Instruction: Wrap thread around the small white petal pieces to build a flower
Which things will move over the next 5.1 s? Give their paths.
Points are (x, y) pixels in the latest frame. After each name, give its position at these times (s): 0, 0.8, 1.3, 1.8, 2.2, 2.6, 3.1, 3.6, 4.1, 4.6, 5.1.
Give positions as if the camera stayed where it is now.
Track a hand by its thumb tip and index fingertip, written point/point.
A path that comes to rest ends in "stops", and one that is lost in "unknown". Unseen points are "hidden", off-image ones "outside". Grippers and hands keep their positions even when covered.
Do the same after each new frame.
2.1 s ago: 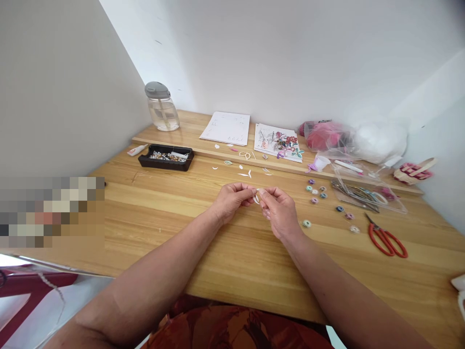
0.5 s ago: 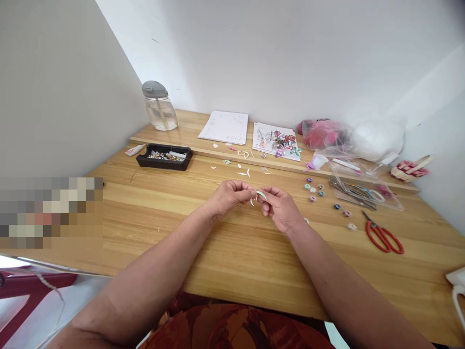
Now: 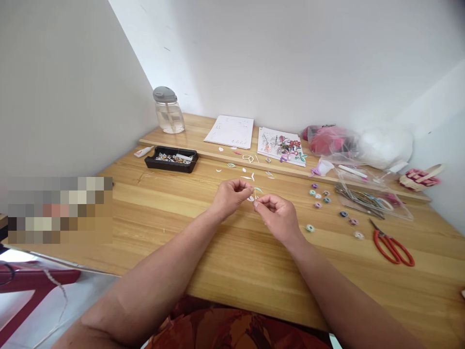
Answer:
white petal strip wrapped with green thread: (256, 190) (258, 190) (261, 198) (259, 190) (260, 197) (264, 200) (257, 193) (263, 196) (259, 197) (264, 199) (256, 189)
left hand: (257, 189)/(251, 192) (258, 189)/(253, 192) (260, 198)/(255, 199) (257, 189)/(254, 192) (259, 196)/(254, 197) (263, 199)/(259, 201) (258, 192)/(252, 194) (262, 194)/(258, 197) (260, 194)/(254, 196) (264, 198)/(259, 200) (257, 188)/(251, 191)
right hand: (255, 202)/(256, 207) (256, 199)/(258, 205) (264, 197)/(263, 200) (257, 198)/(260, 203) (261, 200)/(261, 202) (263, 195)/(265, 198) (257, 201)/(259, 204) (262, 195)/(266, 198) (262, 196)/(263, 200) (263, 195)/(264, 197) (255, 201)/(257, 205)

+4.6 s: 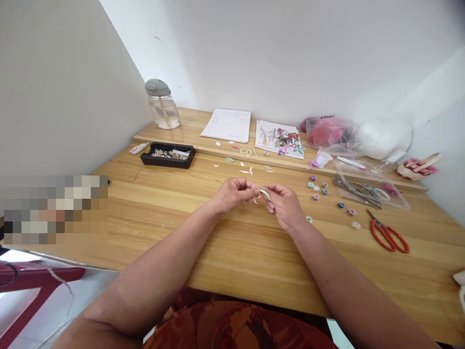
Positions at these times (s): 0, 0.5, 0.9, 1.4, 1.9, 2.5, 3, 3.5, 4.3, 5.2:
white petal strip wrapped with green thread: (262, 193) (254, 183) (263, 197) (258, 186) (258, 193) (256, 183) (264, 198) (255, 182) (260, 187) (262, 190)
left hand: (262, 192)/(257, 194) (255, 181)/(249, 184) (262, 196)/(257, 197) (256, 184)/(252, 187) (260, 191)/(254, 193) (255, 182)/(251, 185) (263, 197)/(258, 198) (254, 181)/(250, 184) (259, 186)/(254, 188) (259, 188)/(256, 191)
right hand: (260, 189)/(262, 190) (253, 195)/(255, 199) (261, 189)/(264, 192) (256, 193)/(258, 196) (261, 190)/(261, 193) (255, 193)/(258, 198) (262, 188)/(265, 192) (254, 194)/(258, 199) (259, 192)/(263, 195) (262, 192)/(265, 192)

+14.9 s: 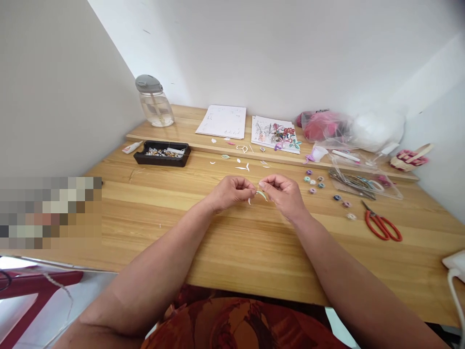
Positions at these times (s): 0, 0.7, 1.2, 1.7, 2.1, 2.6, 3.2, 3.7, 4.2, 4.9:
white petal strip wrapped with green thread: (260, 193) (251, 179) (261, 190) (251, 177) (263, 189) (270, 153) (282, 145) (278, 135) (271, 142) (267, 135)
left hand: (257, 192)/(253, 193) (252, 178)/(246, 182) (259, 188)/(254, 191) (251, 177)/(246, 180) (262, 189)/(257, 191) (266, 154)/(261, 159) (282, 149)/(274, 154) (276, 131)/(268, 138) (271, 143)/(265, 147) (265, 135)/(259, 138)
right hand: (260, 183)/(260, 186) (253, 189)/(254, 193) (259, 185)/(261, 187) (252, 187)/(255, 193) (264, 176)/(264, 179) (269, 160)/(272, 169) (288, 141)/(287, 144) (276, 136)/(272, 145) (275, 142)/(276, 148) (268, 144)/(269, 153)

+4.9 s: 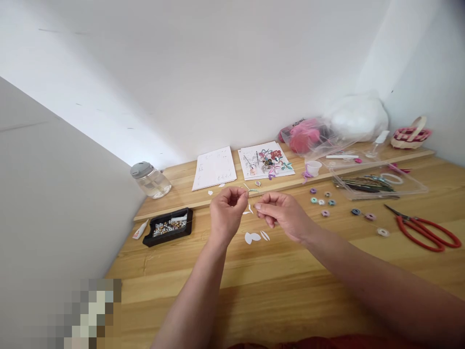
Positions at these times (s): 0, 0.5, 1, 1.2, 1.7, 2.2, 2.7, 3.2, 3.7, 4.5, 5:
white petal strip wrapped with green thread: (252, 193) (271, 209) (255, 194) (260, 199) (265, 206) (265, 206) (265, 205) (261, 195) (255, 192) (269, 208) (253, 194)
left hand: (250, 193)/(246, 196) (267, 208)/(263, 211) (251, 194)/(247, 197) (258, 199)/(255, 203) (265, 202)/(263, 205) (265, 201)/(263, 203) (265, 202)/(263, 206) (258, 197)/(256, 200) (251, 194)/(248, 196) (265, 207)/(261, 210) (248, 197)/(249, 197)
right hand: (255, 205)/(260, 210) (264, 196)/(267, 199) (257, 203)/(262, 207) (265, 196)/(265, 199) (266, 193)/(266, 196) (267, 192)/(267, 195) (265, 194)/(267, 196) (260, 198)/(263, 202) (256, 203)/(256, 205) (262, 197)/(263, 200) (254, 208)/(256, 212)

